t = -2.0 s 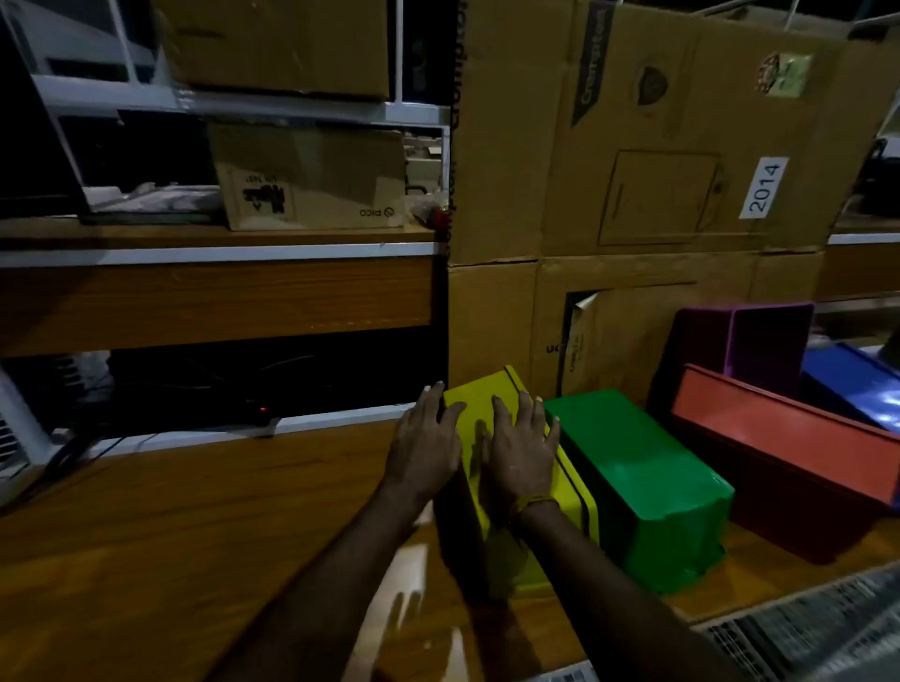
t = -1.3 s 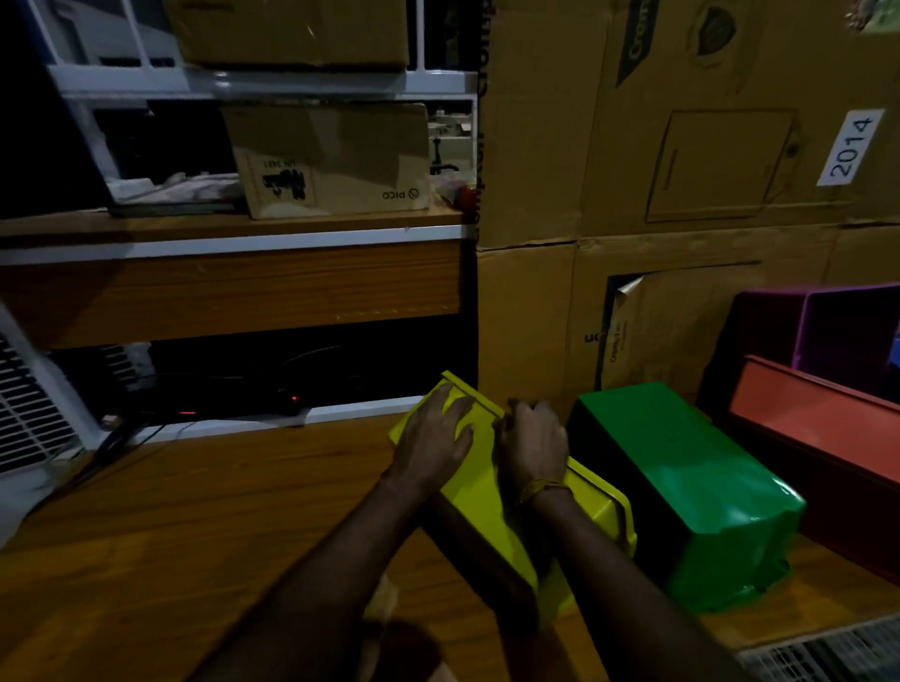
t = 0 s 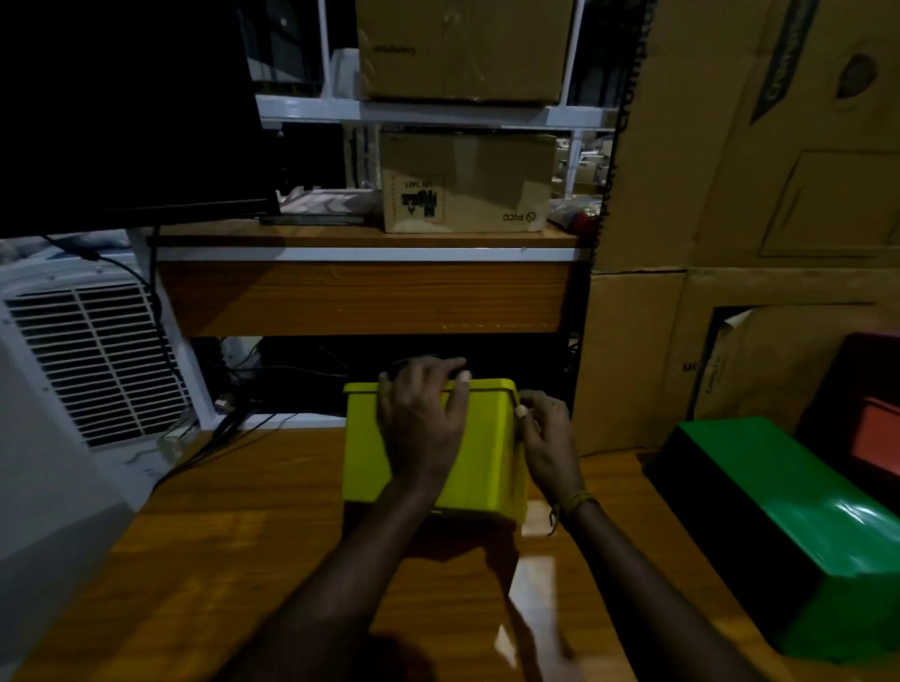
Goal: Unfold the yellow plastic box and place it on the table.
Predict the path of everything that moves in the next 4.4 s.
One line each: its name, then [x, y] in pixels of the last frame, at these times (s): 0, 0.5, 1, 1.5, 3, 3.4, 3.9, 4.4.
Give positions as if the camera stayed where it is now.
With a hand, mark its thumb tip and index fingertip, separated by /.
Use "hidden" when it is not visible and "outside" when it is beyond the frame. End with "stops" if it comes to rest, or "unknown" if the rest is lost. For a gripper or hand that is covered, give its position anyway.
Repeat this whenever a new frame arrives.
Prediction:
yellow plastic box: [436, 450] [460, 451] [457, 493] [474, 499] [447, 481] [462, 501] [477, 512] [447, 502]
left hand: [462, 377]/[456, 367] [392, 388]/[394, 389] [398, 468]/[402, 482] [395, 505]/[404, 496] [482, 527]/[493, 504] [501, 527]/[502, 512] [461, 487]/[453, 473] [427, 416]/[422, 415]
right hand: [517, 406]/[513, 401] [541, 399]/[525, 411] [511, 466]/[502, 459] [422, 524]/[439, 506] [506, 512]/[539, 485] [555, 503]/[549, 476] [578, 496]/[574, 481] [550, 444]/[543, 440]

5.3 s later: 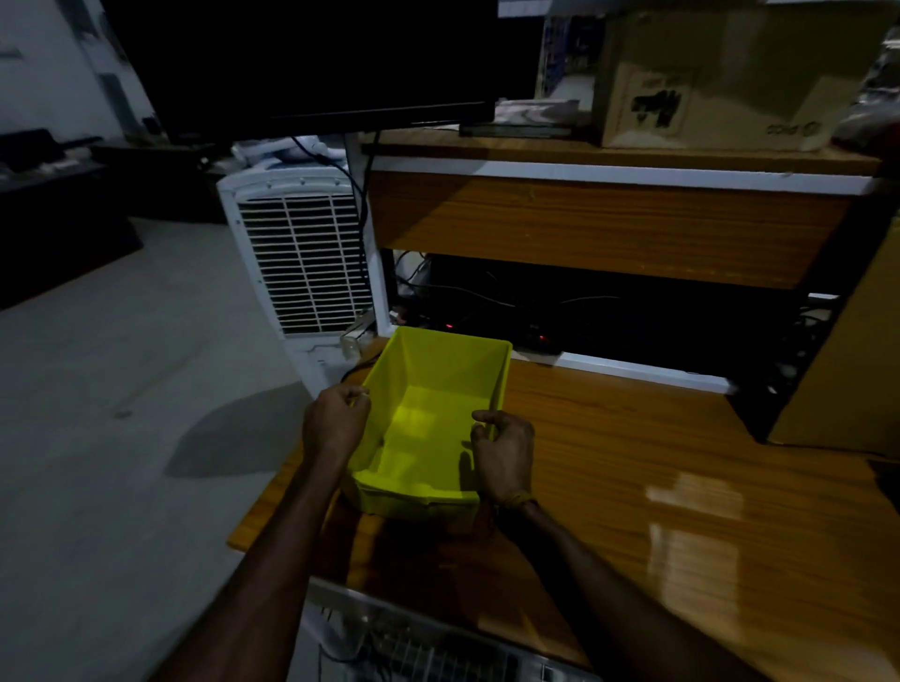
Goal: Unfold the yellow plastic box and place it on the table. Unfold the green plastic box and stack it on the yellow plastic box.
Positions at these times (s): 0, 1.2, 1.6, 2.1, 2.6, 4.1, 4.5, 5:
yellow plastic box: [429, 425] [366, 396] stops
green plastic box: outside outside outside outside outside [688, 460] [702, 459] [720, 472]
left hand: [360, 398]/[364, 393] [656, 443]/[651, 416] outside outside outside [631, 563]/[608, 478] [664, 529]/[646, 509] [693, 438]/[660, 429]
right hand: [469, 428]/[461, 420] [725, 475]/[724, 450] outside outside outside [801, 610]/[833, 555] [814, 626]/[857, 564] [897, 578]/[884, 532]

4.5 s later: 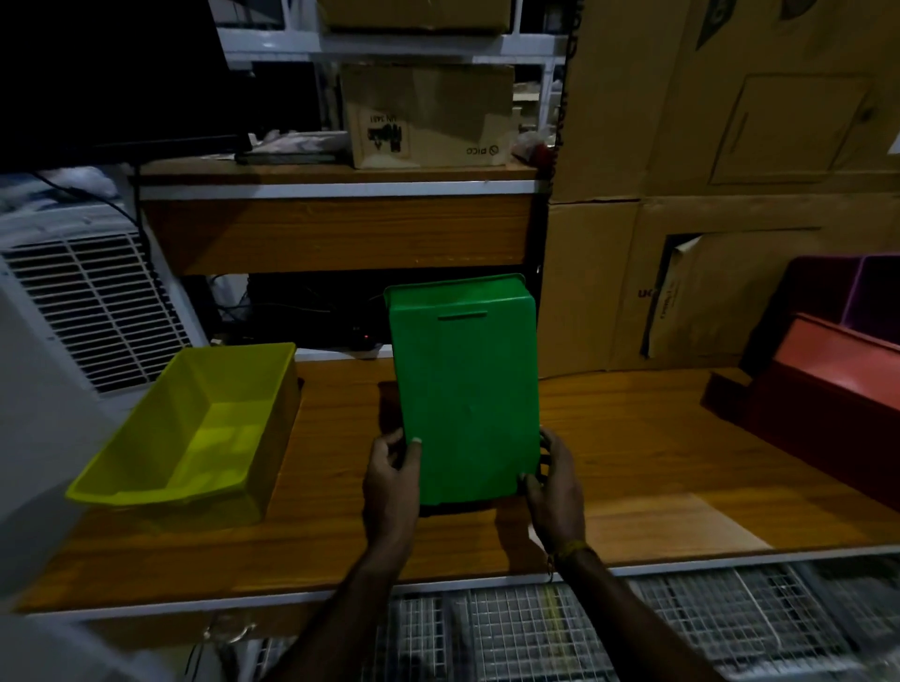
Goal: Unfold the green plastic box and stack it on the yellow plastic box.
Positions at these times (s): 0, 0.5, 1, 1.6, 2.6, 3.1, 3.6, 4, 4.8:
green plastic box: [464, 394] [458, 395] [471, 405] [487, 401] [481, 430] [456, 450] [434, 439] [431, 430] [415, 429]
left hand: [415, 441]/[406, 433] [385, 360]/[390, 366] [398, 351]/[397, 372] [398, 413]/[396, 432] [382, 450]/[377, 418] [461, 430]/[404, 399] [453, 461]/[405, 416] [388, 452]/[384, 423] [382, 409]/[379, 403]
right hand: [526, 480]/[539, 429] [524, 419]/[536, 400] [537, 359]/[547, 356] [517, 392]/[517, 390] [529, 447]/[594, 439] [572, 463]/[593, 452] [502, 490]/[505, 460] [510, 438]/[507, 426] [461, 389]/[461, 392]

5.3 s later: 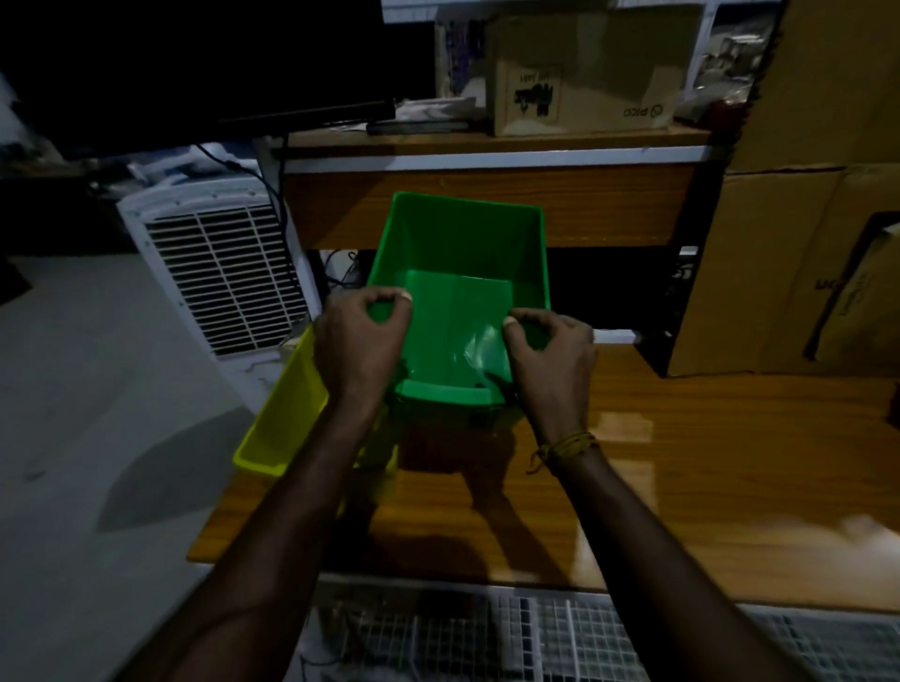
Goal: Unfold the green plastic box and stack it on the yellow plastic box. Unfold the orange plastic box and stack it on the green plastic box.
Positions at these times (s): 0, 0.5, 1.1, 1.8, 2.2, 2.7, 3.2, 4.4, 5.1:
green plastic box: [457, 309] [338, 314] [341, 386] [334, 395] stops
left hand: [394, 288]/[391, 291] [267, 312]/[266, 315] [287, 386]/[284, 387] [425, 398]/[415, 374] [665, 402]/[650, 369] outside outside [744, 480]/[699, 440] [632, 404]/[620, 386]
right hand: [504, 319]/[508, 314] [358, 328]/[371, 319] [351, 403]/[365, 389] [451, 407]/[466, 384] [710, 411]/[721, 392] outside outside [760, 456]/[778, 419] [715, 505]/[740, 441]

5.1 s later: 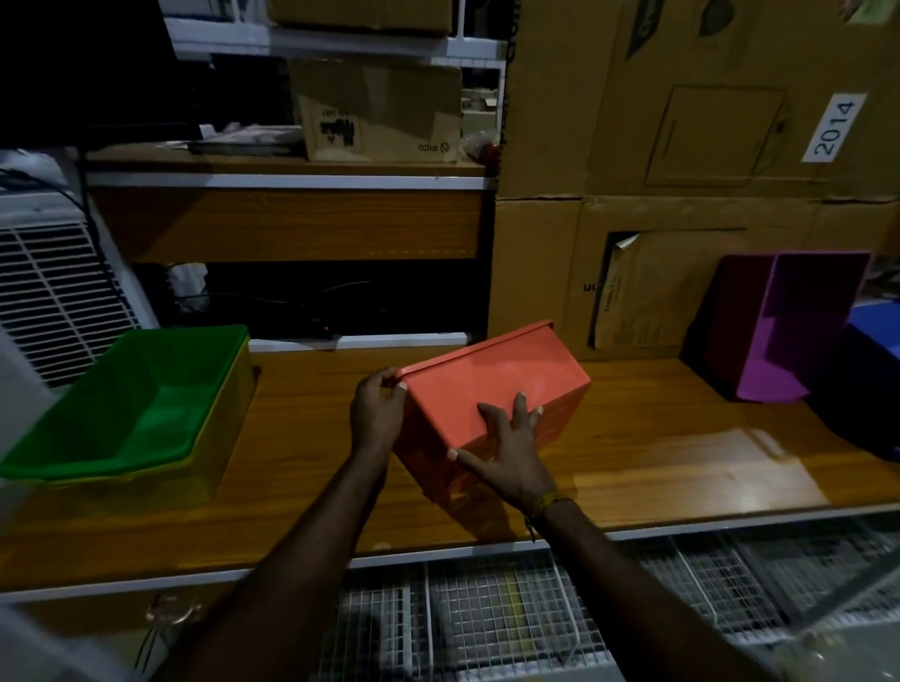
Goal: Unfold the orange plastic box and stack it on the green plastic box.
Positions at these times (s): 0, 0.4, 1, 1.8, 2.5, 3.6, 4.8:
orange plastic box: [489, 404] [478, 402] [454, 414] [439, 412] [451, 428] [442, 435] [459, 452]
left hand: [398, 380]/[394, 368] [417, 411]/[416, 397] [472, 481]/[477, 467] [404, 470]/[392, 447] [407, 461]/[417, 444] [449, 467]/[456, 461] [379, 376]/[384, 389]
right hand: [450, 453]/[481, 403] [448, 471]/[483, 409] [489, 454]/[499, 434] [449, 462]/[449, 435] [484, 464]/[493, 463] [494, 461]/[500, 451] [558, 394]/[532, 413]

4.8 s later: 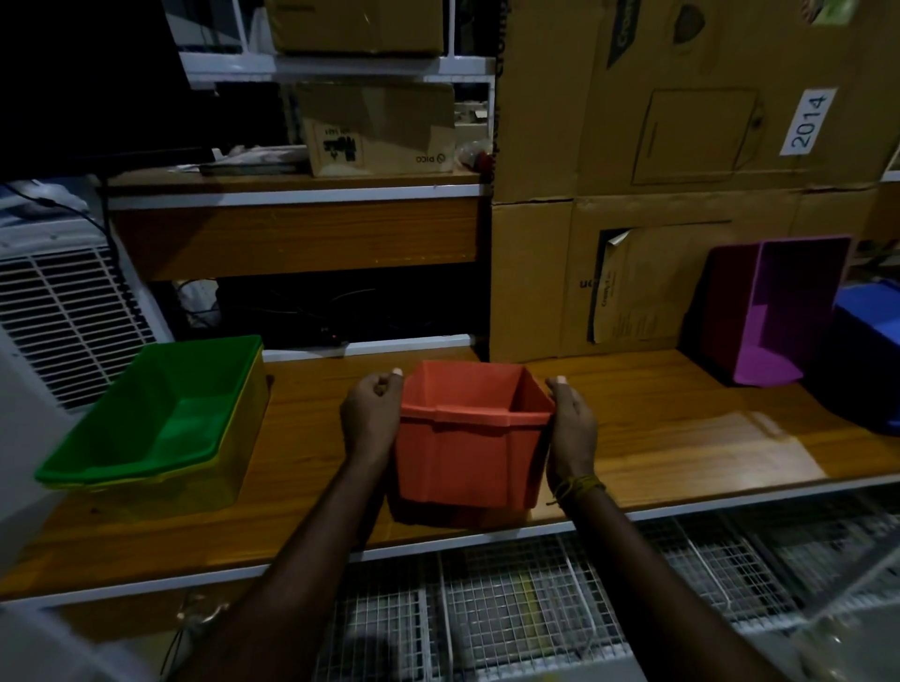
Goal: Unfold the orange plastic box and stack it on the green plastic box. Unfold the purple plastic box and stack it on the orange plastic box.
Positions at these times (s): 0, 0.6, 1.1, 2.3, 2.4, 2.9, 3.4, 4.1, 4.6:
orange plastic box: [471, 436] [470, 409] [461, 397] [77, 350] [88, 362] [126, 390] [145, 394] hidden hidden
left hand: [393, 370]/[397, 382] [425, 424]/[417, 415] [414, 407]/[406, 405] [41, 353]/[43, 353] [55, 367]/[58, 369] [144, 410]/[137, 399] [360, 387]/[358, 373] [623, 394]/[616, 366] [671, 349]/[663, 328]
right hand: [560, 377]/[536, 397] [508, 397]/[501, 410] [483, 397]/[486, 392] [120, 357]/[132, 344] [128, 369]/[140, 358] [192, 406]/[209, 388] [398, 396]/[410, 376] [651, 404]/[662, 386] [710, 345]/[721, 332]

